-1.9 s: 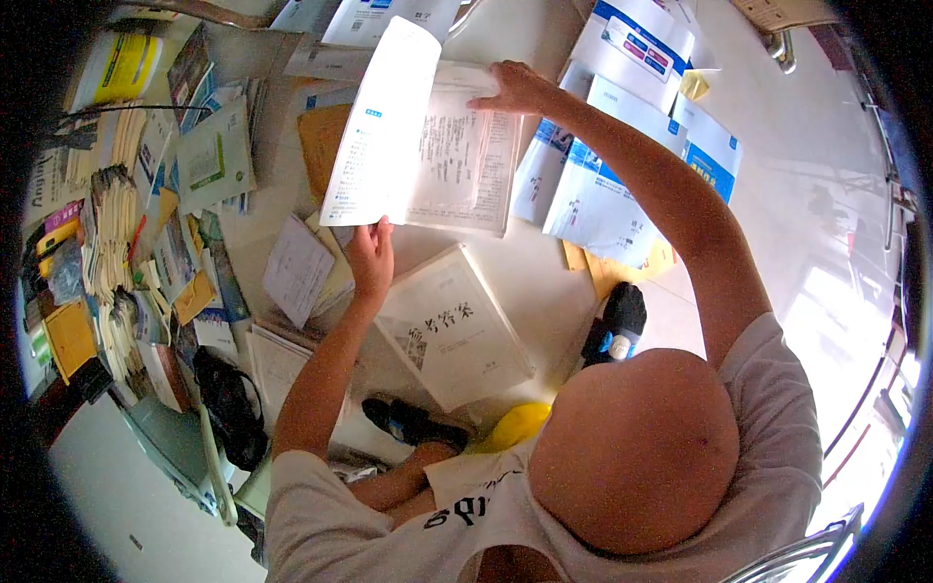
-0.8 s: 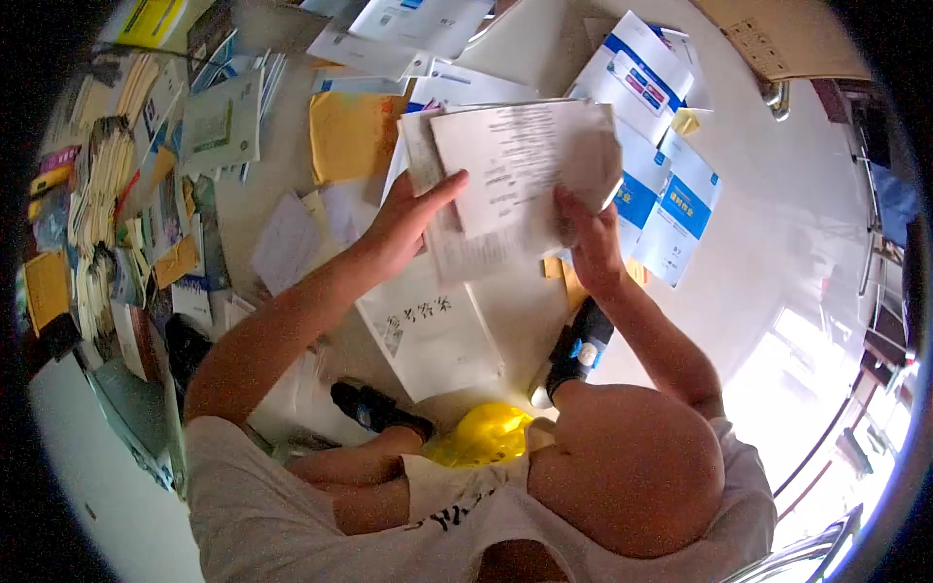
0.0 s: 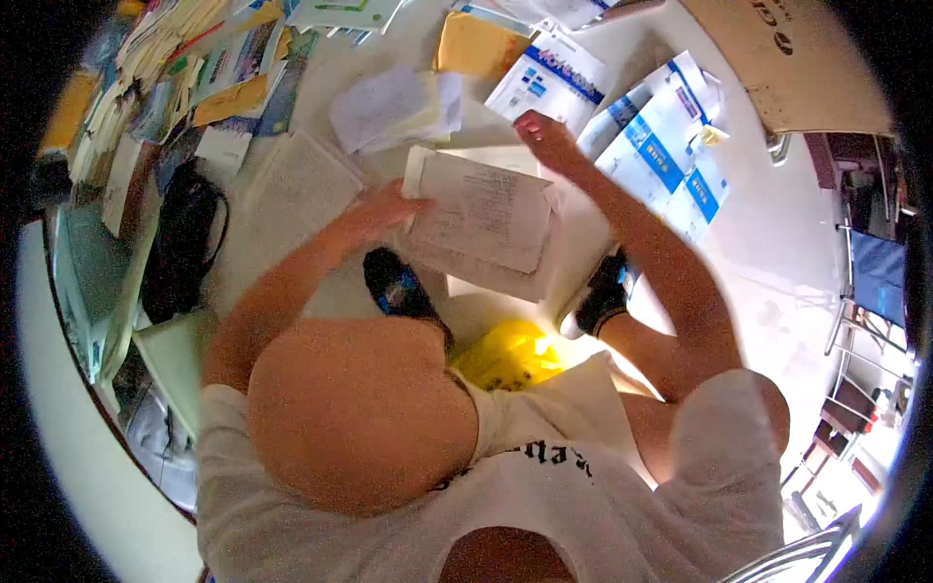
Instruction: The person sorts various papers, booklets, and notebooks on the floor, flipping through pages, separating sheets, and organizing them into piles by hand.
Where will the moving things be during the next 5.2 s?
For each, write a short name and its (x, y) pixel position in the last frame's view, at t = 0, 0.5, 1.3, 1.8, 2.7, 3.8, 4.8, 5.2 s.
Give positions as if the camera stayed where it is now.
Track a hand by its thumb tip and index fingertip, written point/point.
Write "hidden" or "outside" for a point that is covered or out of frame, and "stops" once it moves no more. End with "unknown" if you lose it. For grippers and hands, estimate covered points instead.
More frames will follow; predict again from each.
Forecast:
large printed test sheet: (478, 270) (486, 203) (489, 196) (491, 192) (478, 192) (310, 201) (294, 211) (294, 211)
folded text-covered sheet: hidden hidden (470, 193) (456, 243) (488, 268) (285, 258) (357, 221) (455, 204)
left hand: (434, 206)/(428, 191) (439, 194)/(439, 181) (432, 177)/(421, 162) (419, 229)/(422, 217) (468, 256)/(468, 246) (245, 266)/(246, 261) (319, 231)/(315, 220) (409, 220)/(408, 213)
right hand: (517, 135)/(517, 127) (459, 215)/(465, 183) (504, 163)/(505, 163) (503, 175)/(510, 144) (499, 172)/(494, 141) (305, 156)/(309, 147) (355, 185)/(353, 161) (467, 155)/(471, 152)

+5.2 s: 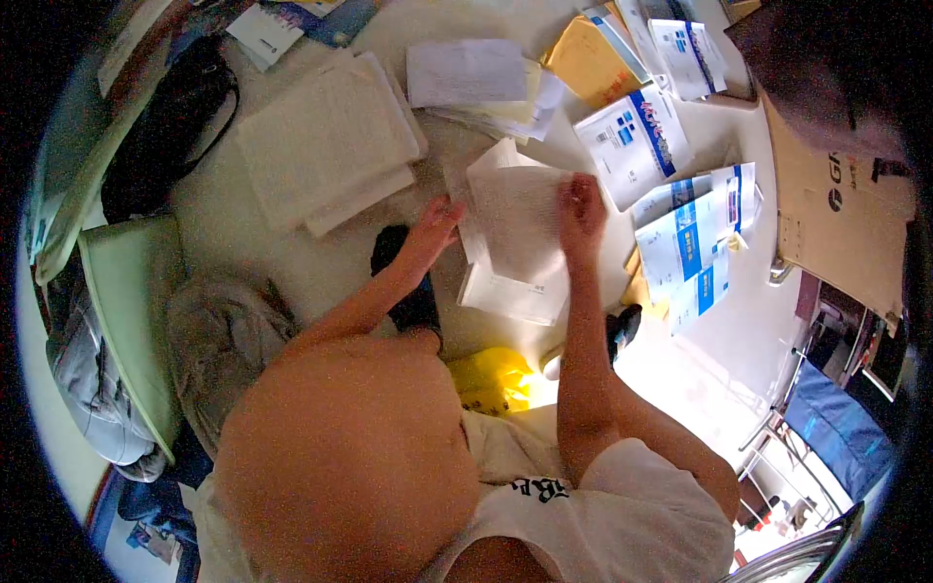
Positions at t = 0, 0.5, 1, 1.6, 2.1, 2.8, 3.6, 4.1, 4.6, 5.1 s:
folded text-covered sheet: (513, 219) (547, 225) (381, 164) (305, 141) (311, 138) (324, 149) (331, 142) stops
small printed sheet: hidden hidden hidden hidden hidden hidden (488, 200) (501, 197) (508, 192) (441, 144)
left hand: (459, 215)/(454, 202) (499, 215)/(511, 205) (298, 183)/(296, 182) (254, 169)/(249, 172) (262, 166)/(246, 173) (268, 181)/(245, 182) (472, 236)/(482, 204) (472, 212)/(475, 199) (484, 208)/(487, 203) (420, 168)/(413, 157)
right hand: (563, 185)/(567, 183) (581, 180)/(576, 179) (470, 95)/(480, 91) (353, 73)/(363, 64) (353, 74)/(364, 54) (382, 61)/(375, 36) (516, 184)/(528, 166) (523, 214)/(537, 192) (522, 212)/(537, 194) (539, 201)/(548, 187)

